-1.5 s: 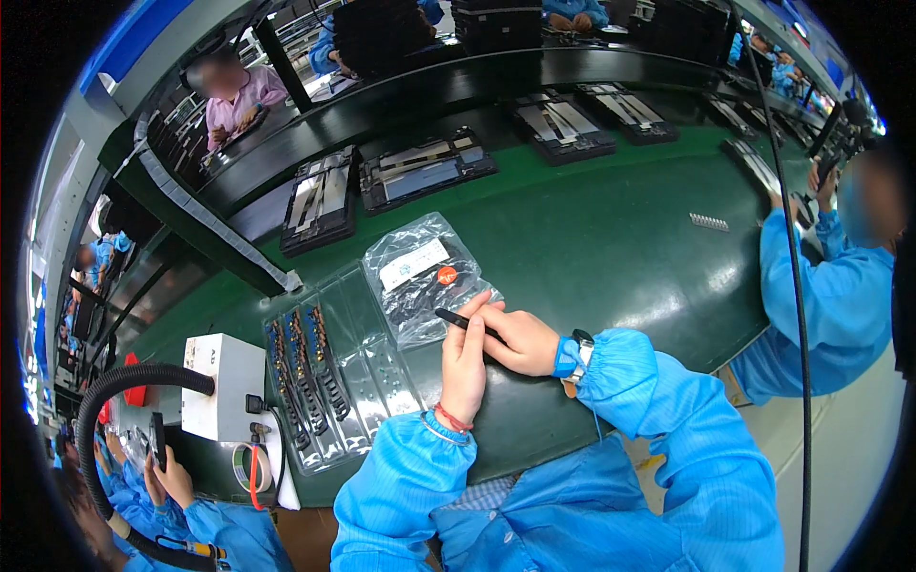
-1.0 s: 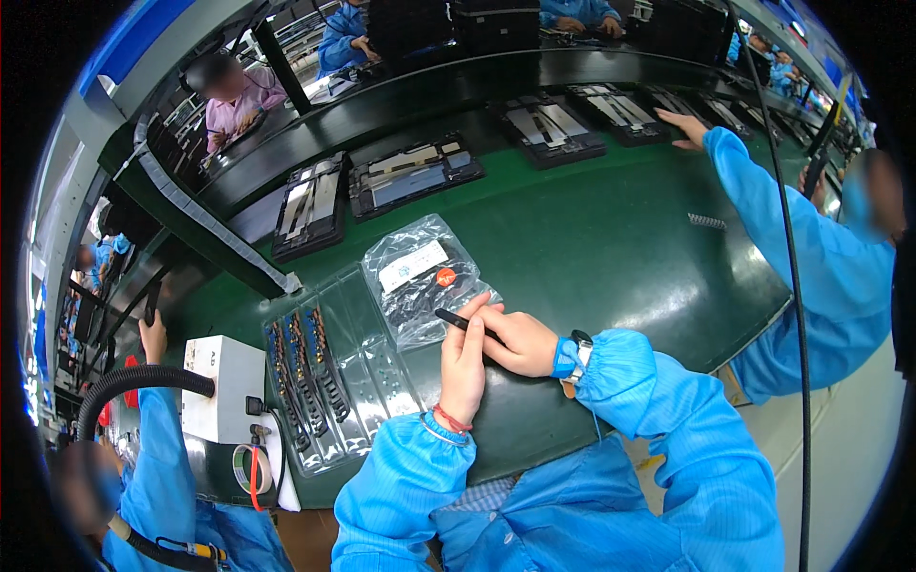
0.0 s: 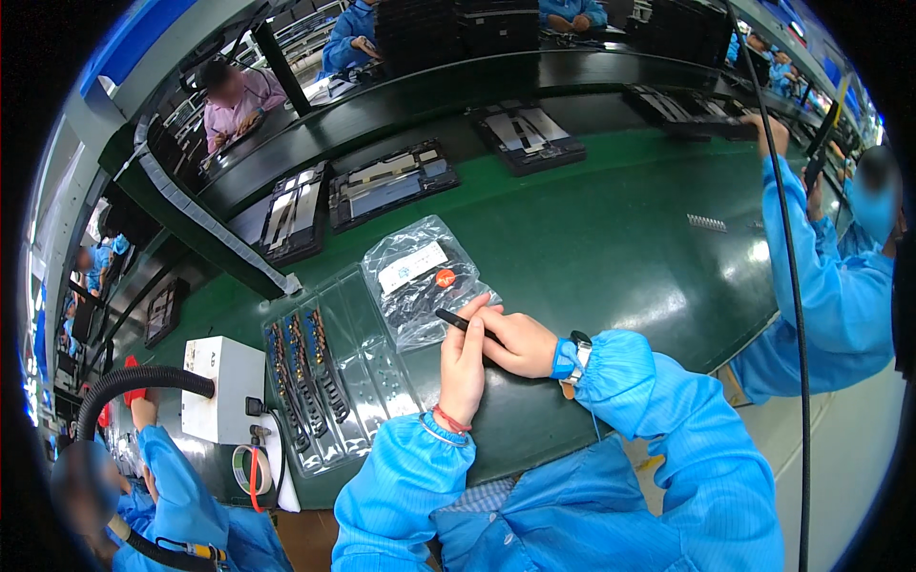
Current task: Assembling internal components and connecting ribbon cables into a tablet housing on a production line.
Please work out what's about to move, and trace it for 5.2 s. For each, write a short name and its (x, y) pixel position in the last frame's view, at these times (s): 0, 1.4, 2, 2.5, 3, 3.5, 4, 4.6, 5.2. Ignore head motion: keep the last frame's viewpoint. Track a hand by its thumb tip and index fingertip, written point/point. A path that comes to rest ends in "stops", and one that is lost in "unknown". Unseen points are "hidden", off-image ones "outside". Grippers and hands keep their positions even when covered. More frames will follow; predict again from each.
black tweezers: (461, 320) hidden hidden hidden hidden hidden hidden (571, 292) (479, 311)
black tablet housing with silver panels: (657, 104) (665, 110) (639, 208) (591, 303) (607, 283) (577, 334) (530, 369) (516, 379) (516, 379)
left hand: (473, 316)/(485, 294) (507, 475)/(525, 445) (512, 464)/(524, 417) (552, 449)/(540, 424) (603, 404)/(588, 379) (555, 443)/(517, 413) (480, 462)/(455, 441) (434, 331)/(422, 327) (411, 329)/(417, 308)
right hand: (475, 340)/(471, 325) (664, 111)/(670, 125) (642, 243)/(650, 261) (616, 396)/(586, 392) (620, 214)/(619, 202) (675, 328)/(669, 297) (641, 385)/(639, 353) (529, 297)/(525, 318) (451, 314)/(436, 294)

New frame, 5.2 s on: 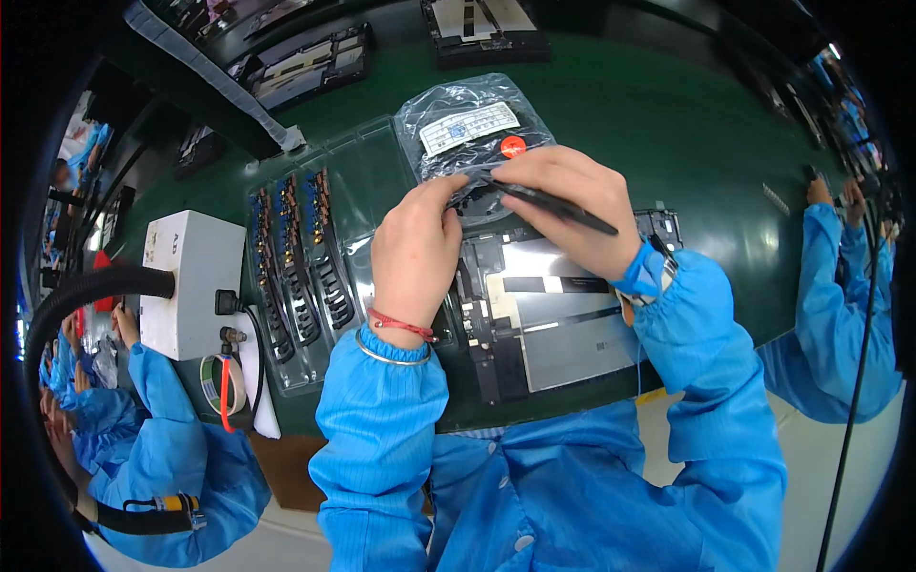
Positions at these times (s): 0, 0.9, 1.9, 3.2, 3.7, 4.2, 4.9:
black tweezers: (555, 206) (521, 188) (335, 456) (428, 477) (622, 169) (620, 198) (626, 203)
left hand: (445, 209)/(458, 183) (437, 210)/(451, 180) (259, 441)/(252, 408) (256, 469)/(241, 424) (537, 211)/(530, 196) (548, 248)/(555, 213) (545, 246)/(553, 203)
right hand: (512, 200)/(502, 169) (498, 198)/(493, 182) (316, 466)/(304, 456) (419, 492)/(395, 476) (589, 181)/(582, 171) (589, 214)/(581, 205) (597, 219)/(587, 202)

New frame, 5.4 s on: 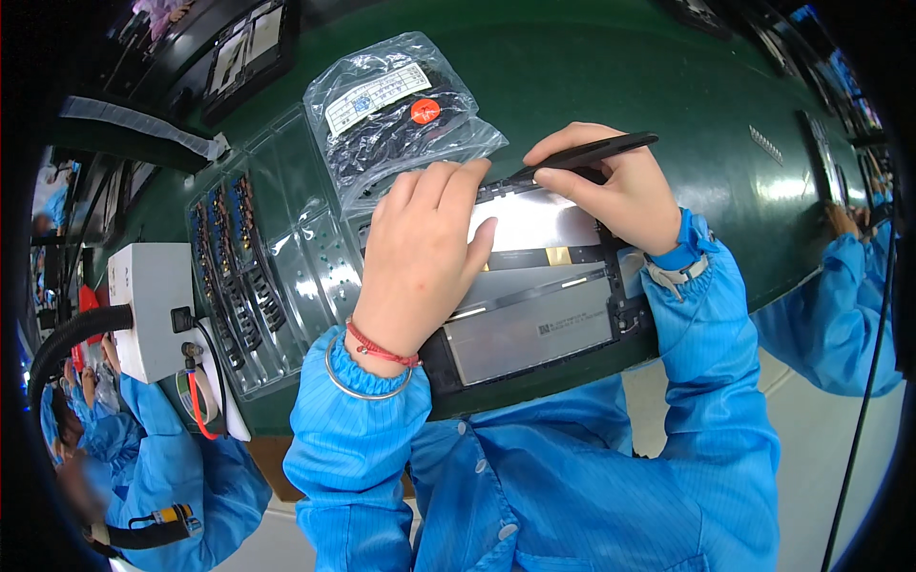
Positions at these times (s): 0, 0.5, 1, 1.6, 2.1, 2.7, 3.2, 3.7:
black tweezers: (582, 157) (587, 159) (586, 159) (644, 135) (591, 135) (466, 274) (494, 259) (649, 257)
thin black ribbon cable: hidden hidden hidden hidden hidden (183, 228) (351, 305) (556, 295)
left hand: (479, 221)/(481, 165) (478, 224)/(480, 166) (479, 223)/(481, 166) (381, 316)/(372, 281) (248, 222)/(239, 223) (158, 243)/(147, 231) (246, 301)/(228, 296) (529, 398)/(552, 406)
right hand: (543, 180)/(531, 163) (544, 181)/(532, 162) (544, 180)/(530, 161) (604, 134)/(593, 137) (569, 139)/(557, 127) (479, 227)/(468, 216) (504, 219)/(497, 204) (542, 297)/(505, 289)

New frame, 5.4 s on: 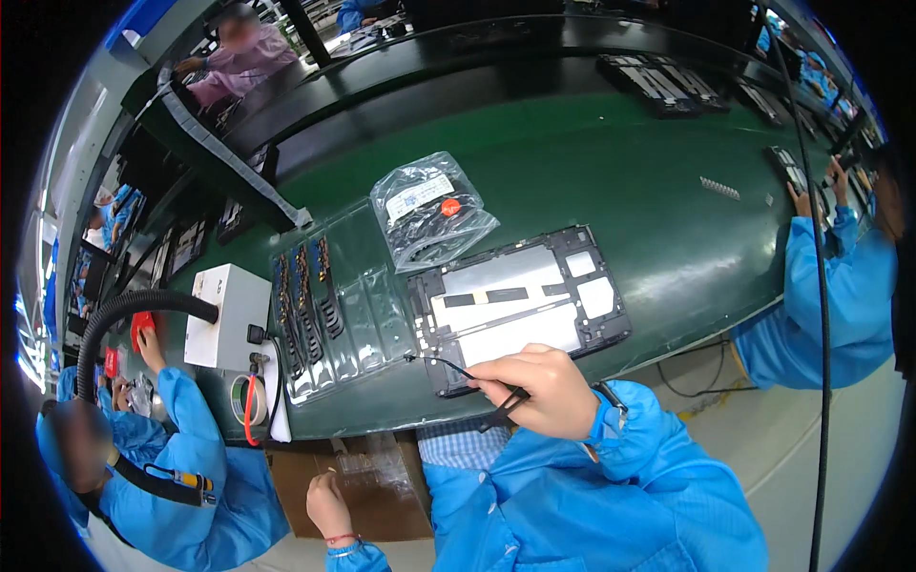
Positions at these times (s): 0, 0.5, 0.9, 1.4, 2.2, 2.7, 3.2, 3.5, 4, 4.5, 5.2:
black tweezers: (504, 409) (508, 424) (521, 428) (496, 411) (502, 434) (604, 361) (526, 255) (521, 289) (521, 295) (605, 227) (614, 210)
thin black ribbon cable: (458, 369) (451, 386) (468, 406) (452, 442) (439, 397) (539, 338) (499, 252) (499, 254) (506, 250) (535, 238) (548, 236)
left hand: (331, 478)/(329, 476) (353, 444)/(364, 422) (428, 404)/(415, 388) (422, 399)/(403, 398) (388, 383)/(381, 375) (373, 307)/(371, 301) (482, 255)/(479, 240) (493, 265)/(483, 230) (491, 267)/(489, 219) (496, 276)/(510, 242) (484, 283)/(498, 265)
right hand: (484, 387)/(472, 374) (470, 428)/(459, 416) (478, 429)/(462, 409) (439, 411)/(430, 399) (449, 405)/(436, 393) (547, 337)/(540, 324) (529, 239)/(515, 233) (522, 262)/(510, 256) (510, 269)/(510, 261) (591, 229)/(579, 209) (582, 229)/(582, 220)

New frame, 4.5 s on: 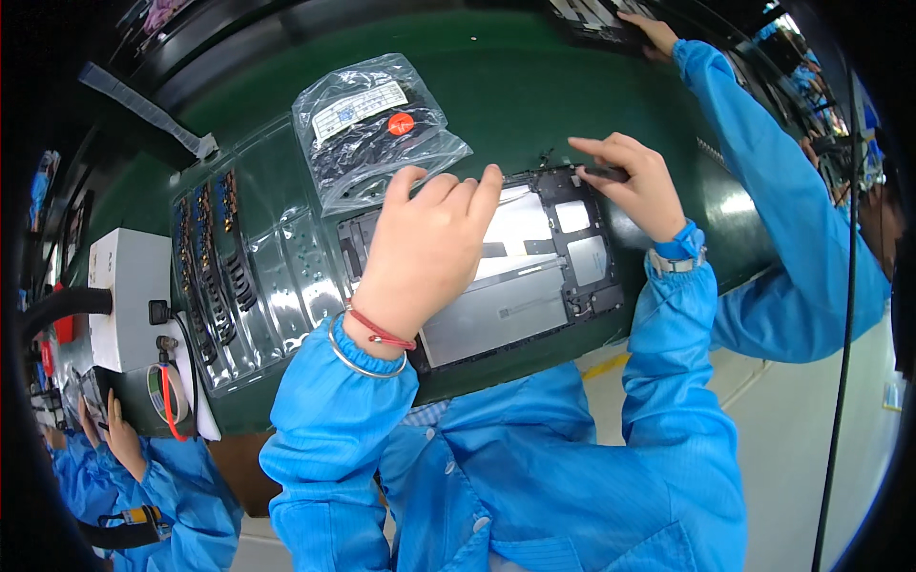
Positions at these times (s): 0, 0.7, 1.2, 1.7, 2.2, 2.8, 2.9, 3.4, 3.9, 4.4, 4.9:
black tweezers: (605, 173) (622, 156) (591, 165) (602, 157) (530, 207) (504, 225) (509, 230) (527, 203) (533, 196) (539, 188) (547, 179)
black tablet housing with silver panels: (484, 269) (484, 269) (484, 269) (484, 269) (484, 269) (481, 284) (482, 282) (488, 267) (563, 382) (465, 371) (472, 260)
left hand: (466, 218)/(490, 175) (449, 226)/(470, 204) (472, 224)/(474, 212) (489, 234)/(494, 214) (509, 371)/(553, 326) (474, 358)/(508, 339) (480, 359)/(512, 343) (526, 320)/(518, 276) (538, 432)/(574, 431) (508, 438)/(566, 411) (559, 319)/(560, 288)
right hand: (586, 171)/(577, 145) (580, 171)/(578, 158) (576, 184)/(577, 168) (592, 161)/(590, 143) (543, 186)/(511, 161) (517, 214)/(486, 201) (521, 217)/(489, 200) (543, 207)/(495, 175) (591, 232)/(553, 113) (659, 210)/(646, 126) (565, 185)/(502, 145)

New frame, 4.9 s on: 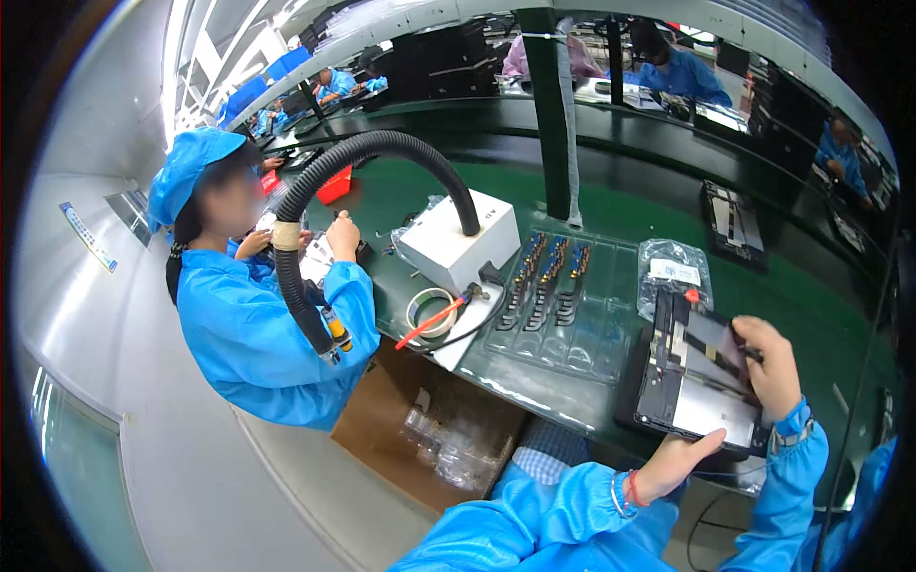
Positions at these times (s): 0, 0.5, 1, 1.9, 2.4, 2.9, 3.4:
black tweezers: (749, 352) (724, 380) (739, 451) (759, 461) (747, 433) hidden hidden
black tablet housing with silver panels: (701, 375) (694, 395) (698, 396) (742, 389) (761, 381) (799, 294) (800, 269)
left hand: (716, 437)/(722, 426) (674, 479)/(684, 465) (629, 432)/(624, 387) (680, 419)/(688, 387) (694, 329)/(709, 308) (693, 346)/(697, 341) (692, 349)/(696, 343)
right hand: (754, 360)/(739, 325) (738, 381)/(724, 356) (735, 456)/(742, 427) (759, 448)/(756, 430) (753, 434)/(760, 406) (800, 328)/(799, 306) (803, 291)/(806, 277)

